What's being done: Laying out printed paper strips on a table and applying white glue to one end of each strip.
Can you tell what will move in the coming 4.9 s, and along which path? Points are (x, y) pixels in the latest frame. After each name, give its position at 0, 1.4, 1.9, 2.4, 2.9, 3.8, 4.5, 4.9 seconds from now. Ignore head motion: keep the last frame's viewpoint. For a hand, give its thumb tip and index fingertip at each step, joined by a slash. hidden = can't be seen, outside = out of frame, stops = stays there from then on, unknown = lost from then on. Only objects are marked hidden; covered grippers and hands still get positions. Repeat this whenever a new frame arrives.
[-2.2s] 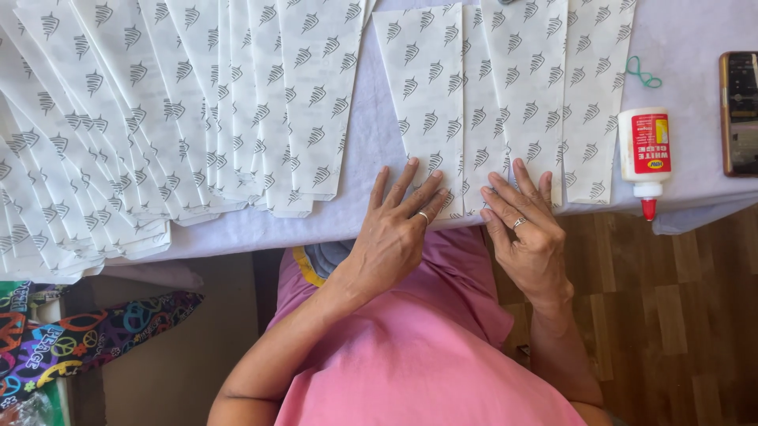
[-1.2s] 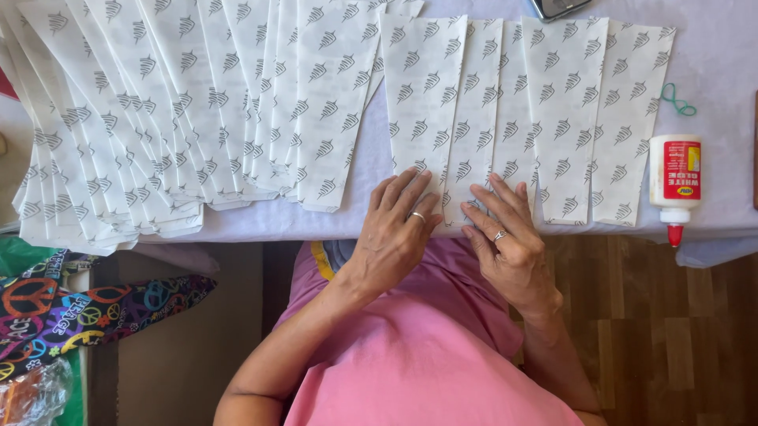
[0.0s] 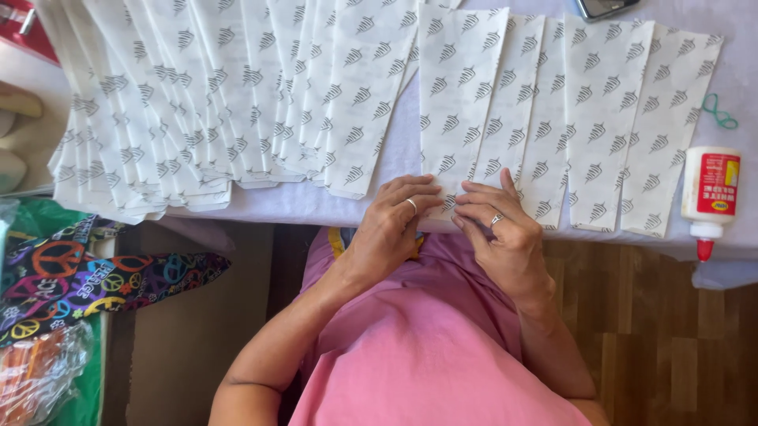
printed paper strip: hidden (399, 80) (406, 102) (403, 106) (399, 108) (399, 111) stops
printed paper strip: hidden hidden hidden hidden hidden hidden (200, 35) (235, 44)
left hand: (424, 202)/(441, 201) (404, 140)/(411, 112) (415, 182)/(416, 146) (421, 175)/(416, 140) (392, 224)/(390, 213) (376, 202)/(386, 199) (185, 84)/(182, 47) (255, 91)/(258, 77)
right hand: (451, 216)/(456, 213) (453, 218)/(452, 209) (452, 216)/(451, 204) (453, 215)/(449, 205) (399, 222)/(406, 209) (400, 209)/(405, 208) stops

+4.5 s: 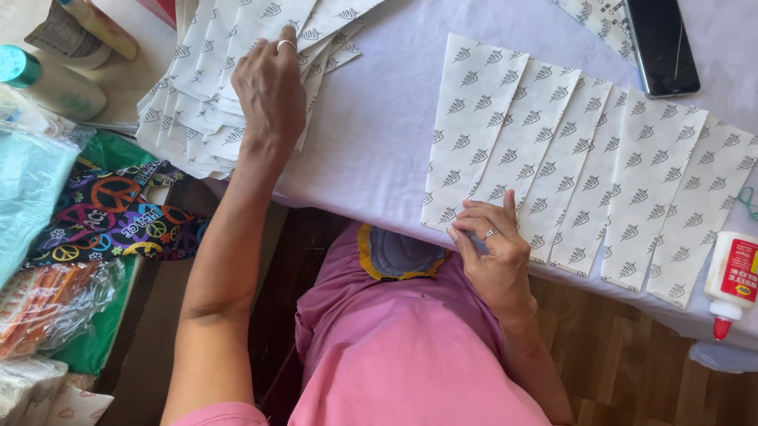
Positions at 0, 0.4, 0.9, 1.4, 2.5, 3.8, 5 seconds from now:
printed paper strip: (306, 24) (342, 39) (420, 103) (423, 115) stops
printed paper strip: hidden hidden hidden hidden hidden (266, 16) (367, 106)
left hand: (275, 63)/(285, 31) (344, 84)/(351, 72) (394, 160)/(403, 141) (390, 184)/(400, 170) (384, 208)/(387, 200) (259, 51)/(267, 59) (342, 200)/(338, 189)
right hand: (454, 224)/(455, 227) (452, 226)/(457, 227) (451, 227)/(448, 215) (455, 228)/(447, 209) (400, 213)/(402, 209) (403, 213)/(399, 207) (380, 213)/(376, 199)

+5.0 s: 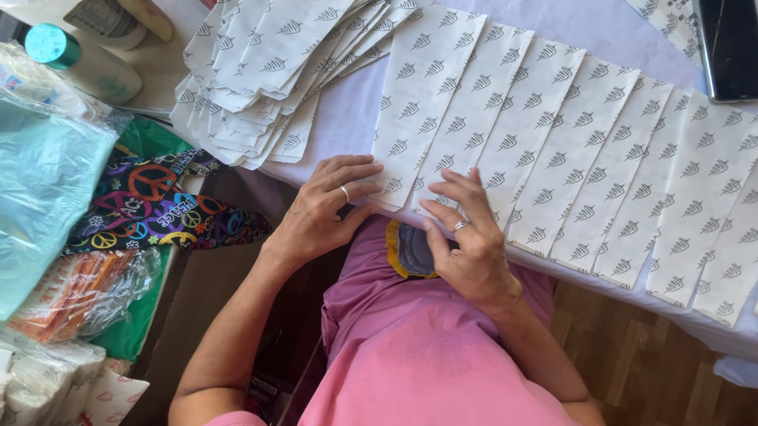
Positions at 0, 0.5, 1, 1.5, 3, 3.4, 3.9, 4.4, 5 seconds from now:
printed paper strip: hidden hidden hidden hidden (373, 68) (383, 78) stops
left hand: (384, 201)/(382, 189) (379, 199)/(378, 194) (386, 192)/(384, 180) (342, 100)/(331, 37) (352, 153)/(358, 120) (336, 183)/(336, 172) (325, 185)/(325, 178) (325, 169)/(327, 168) (297, 129)/(268, 108)
right hand: (423, 216)/(421, 202) (389, 203)/(395, 201) (392, 197)/(399, 194) (394, 197)/(398, 199) (392, 199)/(391, 188) (353, 197)/(355, 187) (337, 192)/(343, 185) (348, 185)/(355, 186) (345, 185)/(343, 179)

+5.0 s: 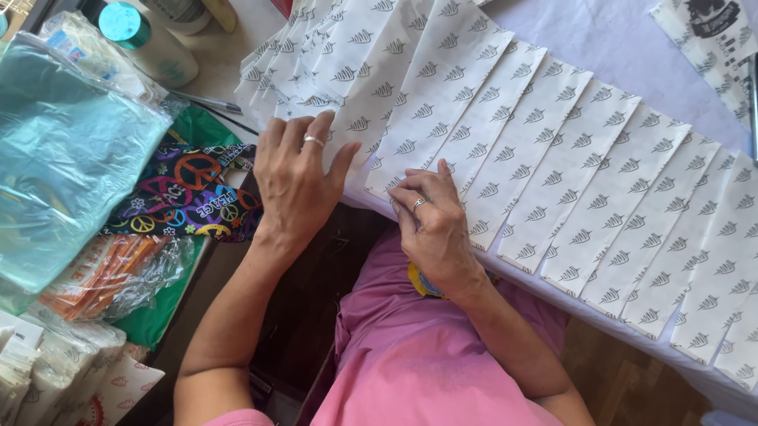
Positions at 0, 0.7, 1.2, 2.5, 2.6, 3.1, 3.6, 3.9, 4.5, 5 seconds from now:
printed paper strip: (436, 97) (435, 76) (432, 95) (437, 92) (434, 82) (425, 100) stops
printed paper strip: (377, 89) (341, 31) hidden (381, 10) (381, 10) (381, 10) hidden hidden hidden hidden
left hand: (356, 138)/(332, 115) (280, 31)/(274, 16) unknown
right hand: (391, 199)/(390, 192) (401, 197)/(392, 189) (401, 199)/(392, 189) (420, 206)/(399, 192) (422, 207)/(402, 190) (676, 312)/(683, 301) outside outside outside outside

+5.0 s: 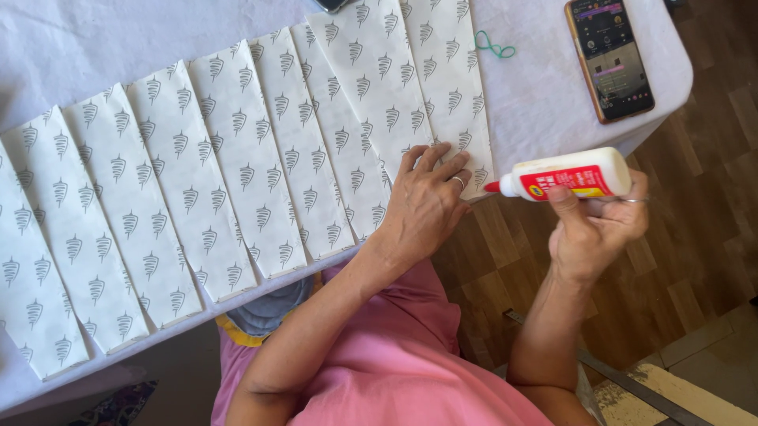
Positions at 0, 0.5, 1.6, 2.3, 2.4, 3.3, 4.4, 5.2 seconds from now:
white glue bottle: (566, 179) (587, 182) (538, 184) (560, 184) (541, 185) (527, 200) (474, 201) (483, 210)
left hand: (464, 203)/(461, 177) (474, 206)/(460, 180) (445, 184)/(462, 173) (415, 197)/(414, 195) (418, 207)/(415, 195) (420, 209)/(416, 193) (384, 246)/(372, 224) (383, 243)/(375, 223)
right hand: (552, 186)/(598, 180) (582, 187)/(622, 185) (537, 190)/(573, 181) (560, 193)/(591, 169) (543, 196)/(574, 170) (519, 207)/(559, 195) (473, 214)/(509, 187) (481, 222)/(520, 198)

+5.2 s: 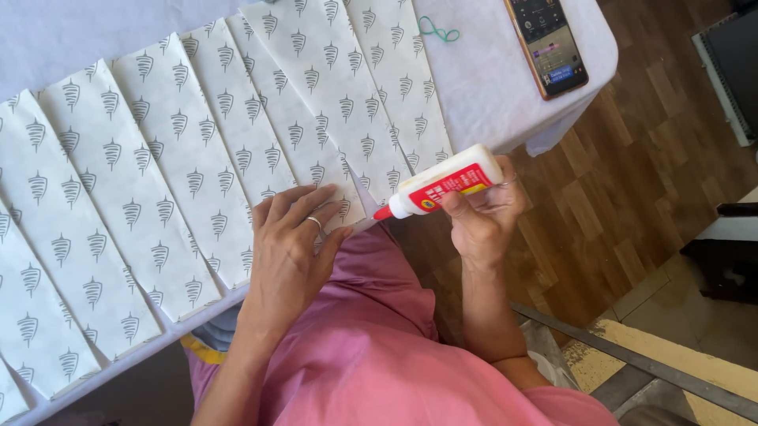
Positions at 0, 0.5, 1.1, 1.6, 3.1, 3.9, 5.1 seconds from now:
white glue bottle: (445, 185) (549, 149) (472, 168) (451, 179) (434, 182) (347, 216) (355, 201)
left hand: (351, 228)/(341, 209) (352, 221)/(343, 206) (349, 223)/(343, 202) (348, 225)/(344, 204) (285, 223)/(302, 208) (297, 263)/(283, 237) (222, 265)/(228, 268)
right hand: (444, 196)/(478, 170) (569, 146)/(553, 139) (492, 171)/(497, 151) (459, 188)/(477, 161) (439, 191)/(457, 159) (340, 231)/(371, 195) (359, 212)/(385, 186)

